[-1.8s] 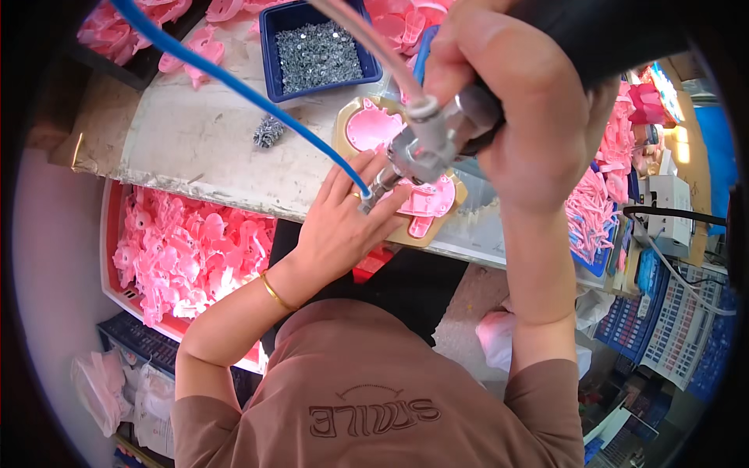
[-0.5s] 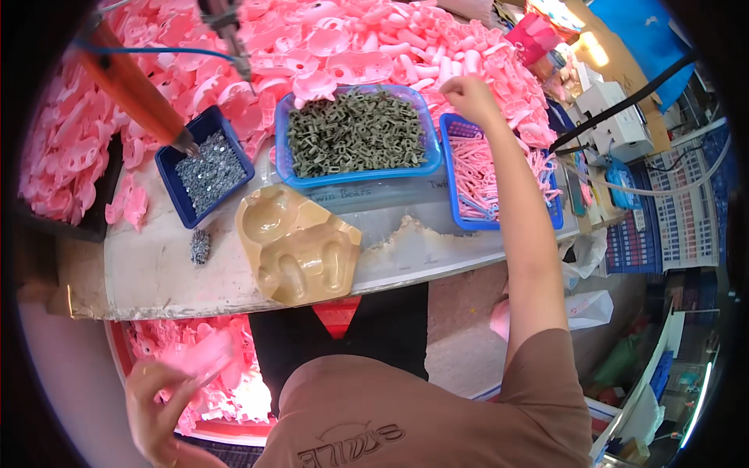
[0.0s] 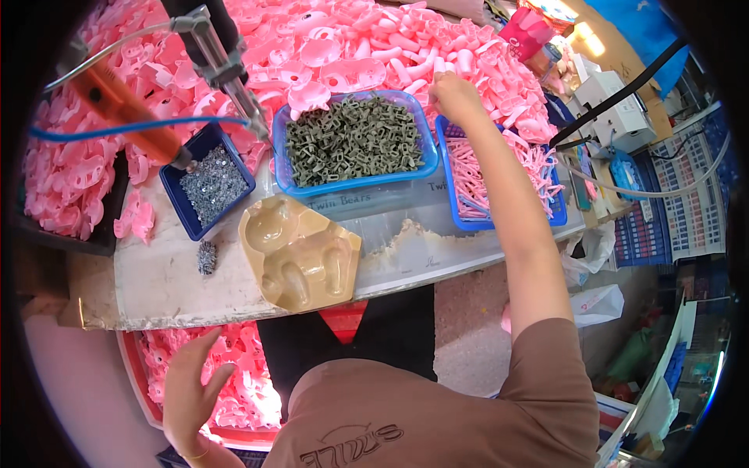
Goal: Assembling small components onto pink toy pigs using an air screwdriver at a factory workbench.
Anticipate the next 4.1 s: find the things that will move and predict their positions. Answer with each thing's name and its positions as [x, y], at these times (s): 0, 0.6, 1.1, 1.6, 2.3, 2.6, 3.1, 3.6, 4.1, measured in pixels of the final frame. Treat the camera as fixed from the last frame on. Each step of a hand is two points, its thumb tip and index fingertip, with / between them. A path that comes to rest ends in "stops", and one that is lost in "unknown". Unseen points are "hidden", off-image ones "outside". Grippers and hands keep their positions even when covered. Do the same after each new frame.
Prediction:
pink toy body shell: [136, 218] [136, 218] [136, 218] [136, 218] [136, 218] [130, 224] [183, 275] [289, 243] [284, 256]
pink toy leg piece: hidden [367, 218] [314, 257] [316, 266] [338, 270] [335, 275] [334, 280] stops
left hand: [228, 370]/[211, 333] [364, 268]/[374, 233] [319, 294]/[319, 268] [321, 299]/[323, 276] [213, 255]/[197, 233] [152, 236]/[141, 224] [147, 277]/[157, 268] [222, 243]/[242, 227] [276, 283]/[262, 251]
right hand: [436, 98]/[434, 97] [359, 208]/[352, 204] [494, 90]/[494, 81] [462, 64]/[465, 51] [348, 268]/[336, 241] [340, 263]/[330, 248] [293, 274]/[278, 236] [336, 272]/[331, 232] [345, 275]/[322, 236]

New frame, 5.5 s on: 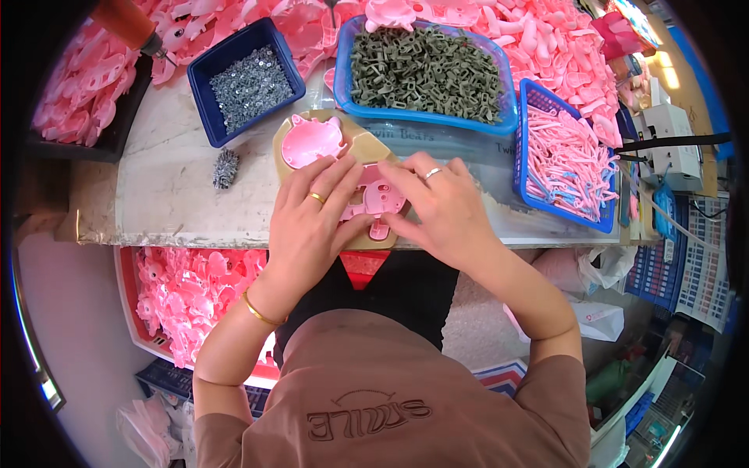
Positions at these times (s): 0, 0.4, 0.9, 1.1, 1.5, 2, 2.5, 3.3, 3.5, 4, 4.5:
pink toy body shell: [349, 178] [350, 178] [349, 177] [349, 176] [353, 174] [336, 169] stops
small olive-green plastic clip: hidden hidden hidden [463, 102] [446, 101] [392, 189] [388, 186] [390, 191] [392, 182] [386, 212] [338, 195]
thin pink plastic lever: hidden hidden hidden hidden hidden hidden [568, 148] [418, 193] [416, 191] [407, 209] [351, 201]
left hand: [362, 217]/[357, 168] [360, 220]/[358, 169] [359, 219]/[356, 169] [359, 219]/[356, 168] [372, 203]/[368, 151] [393, 200]/[395, 180] [370, 172]/[379, 172] [382, 169]/[387, 178] [382, 172]/[385, 178] [386, 192]/[389, 200] [286, 163]/[298, 156]
right hand: [390, 214]/[385, 167] [437, 149]/[431, 124] [468, 106]/[462, 97] [463, 101]/[466, 94] [456, 106]/[451, 99] [546, 145]/[545, 136] [566, 137]/[561, 136] [442, 212]/[438, 197] [434, 209]/[436, 200] [421, 218]/[422, 202] [358, 205]/[358, 190]

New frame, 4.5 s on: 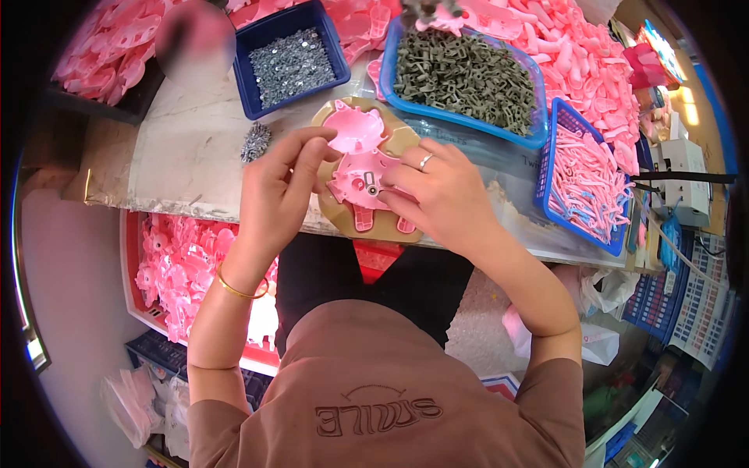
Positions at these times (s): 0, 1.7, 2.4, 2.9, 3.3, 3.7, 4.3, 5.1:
black air screwdriver with blue hose: [427, 9] [427, 9] [427, 9] [427, 9] [427, 9] [427, 9] [427, 9] outside
orange power screwdriver: outside outside outside outside outside [423, 2] [513, 58] [489, 73]
pink toy body shell: [365, 164] [370, 161] [368, 167] [368, 167] [368, 167] [368, 167] [382, 165] [384, 165]
left hand: [324, 145]/[335, 140] [357, 217]/[360, 188] [285, 97]/[275, 93] [297, 79]/[291, 75] [361, 157]/[347, 140] [368, 165]/[356, 150] [395, 213]/[398, 180] [395, 207]/[401, 180]
right hand: [387, 197]/[390, 182] [404, 190]/[418, 183] unknown

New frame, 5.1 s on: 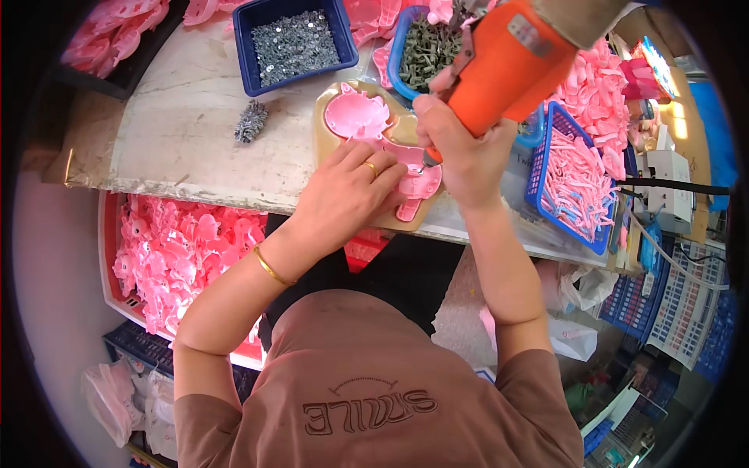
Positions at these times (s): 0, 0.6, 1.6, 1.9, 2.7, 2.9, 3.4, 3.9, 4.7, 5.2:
black air screwdriver with blue hose: outside outside [511, 50] [596, 3] outside stops
orange power screwdriver: [501, 73] outside stops
pink toy leg piece: hidden hidden hidden hidden hidden hidden hidden [473, 150] [423, 187] [419, 188]
left hand: [392, 196]/[401, 168] [380, 197]/[385, 169] [384, 200]/[388, 167] [381, 202]/[389, 177] [210, 270]/[206, 220] [292, 256]/[304, 212] [389, 260]/[404, 240] [432, 164]/[464, 137] [397, 205]/[421, 187] [395, 230]/[418, 208]

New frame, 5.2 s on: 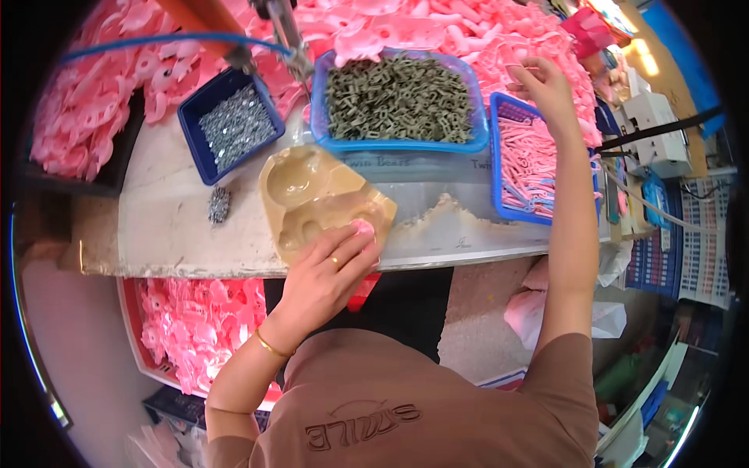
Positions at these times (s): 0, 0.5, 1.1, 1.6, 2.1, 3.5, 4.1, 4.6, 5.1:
pink toy leg piece: [363, 230] [356, 246] stops
pink toy leg piece: hidden [325, 220] [311, 246] stops
bunch of pink toy shells: hidden hidden [100, 62] [100, 62] [134, 29] [133, 93] [148, 96] [137, 112] [157, 86]
left hand: [362, 270]/[375, 246] [350, 292]/[365, 277] [158, 89]/[146, 69] [171, 99]/[162, 76] outside unknown
right hand: [511, 68]/[510, 67] [336, 211]/[335, 196] [328, 214]/[324, 201] [329, 210]/[327, 198] [335, 216]/[334, 206] [336, 199]/[334, 192] [333, 190]/[333, 183] stops

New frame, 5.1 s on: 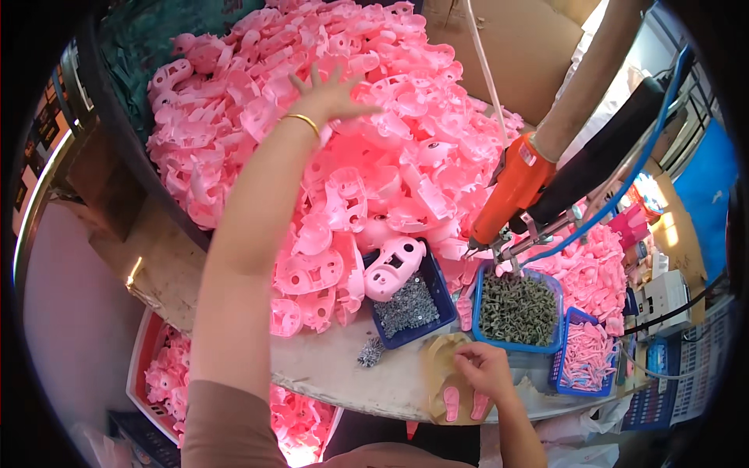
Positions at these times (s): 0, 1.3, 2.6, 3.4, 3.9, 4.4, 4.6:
pink toy body shell: hidden [349, 190] [463, 375] [459, 377] [460, 376] [465, 375] [474, 376]
small olive-green plastic clip: hidden hidden hidden hidden hidden [533, 307] [503, 353]
bunch of pink toy shells: [322, 187] [299, 225] stops
left hand: [383, 108]/[355, 68] [333, 181]/[342, 170] [456, 405]/[470, 360] [455, 402]/[468, 368] [455, 401]/[467, 368] [463, 399]/[477, 364] [486, 387]/[493, 352]
right hand: [457, 358]/[457, 354] [458, 347]/[456, 342] [483, 398]/[492, 368] [509, 351]/[509, 336] [515, 307]/[519, 299] [533, 307]/[533, 300] [510, 354]/[510, 345]

